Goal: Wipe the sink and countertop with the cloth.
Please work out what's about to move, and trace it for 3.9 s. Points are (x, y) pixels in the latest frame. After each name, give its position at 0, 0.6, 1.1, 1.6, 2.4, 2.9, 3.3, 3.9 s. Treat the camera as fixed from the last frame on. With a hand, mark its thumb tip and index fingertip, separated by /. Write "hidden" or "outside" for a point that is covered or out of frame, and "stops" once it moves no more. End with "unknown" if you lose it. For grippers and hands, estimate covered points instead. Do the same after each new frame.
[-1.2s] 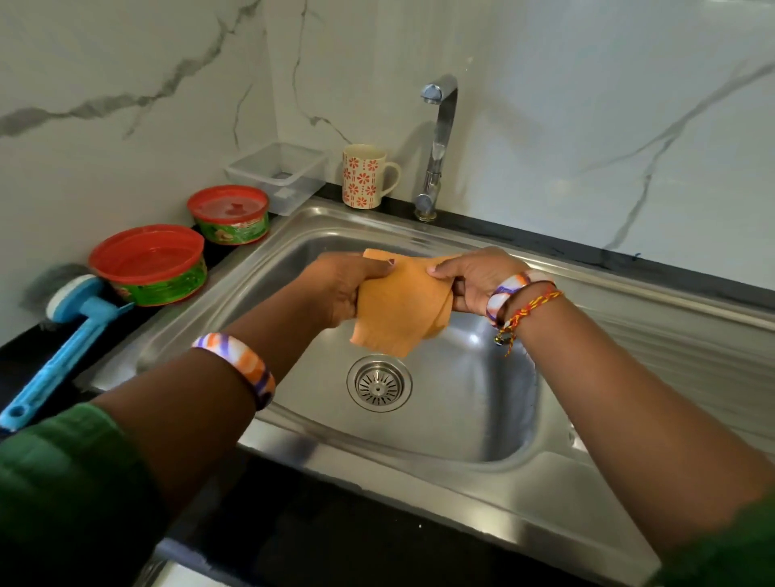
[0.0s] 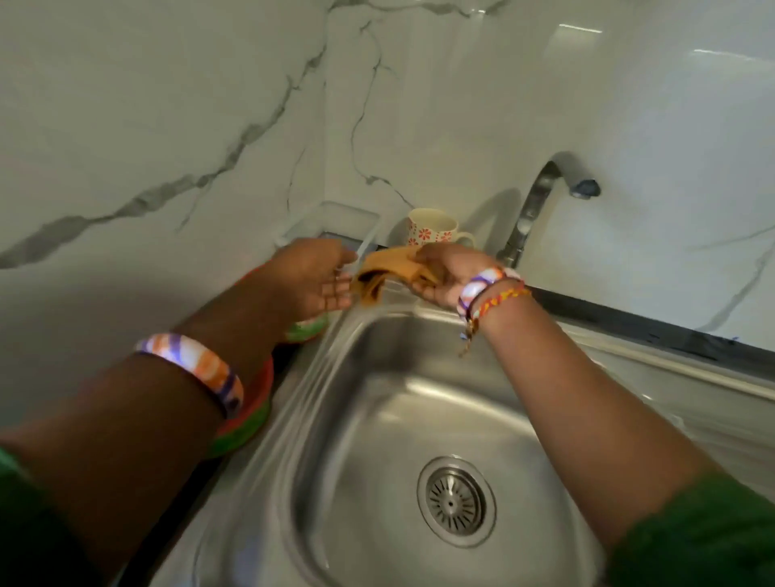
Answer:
orange cloth: (390, 271) (332, 250) stops
blue scrub brush: (114, 512) (114, 512) (114, 512) (141, 492) (191, 510) (302, 322) (313, 327) (306, 277)
left hand: (357, 258)/(360, 266) (289, 197)/(288, 205) (229, 238)/(237, 251) outside outside (161, 542)/(155, 545) (163, 404)/(191, 396) (165, 411)/(169, 434)
right hand: (410, 260)/(410, 254) (358, 202)/(362, 193) (247, 249)/(236, 245) outside outside/(212, 559) (315, 396)/(317, 347) (312, 391)/(315, 350) (296, 332)/(289, 290)

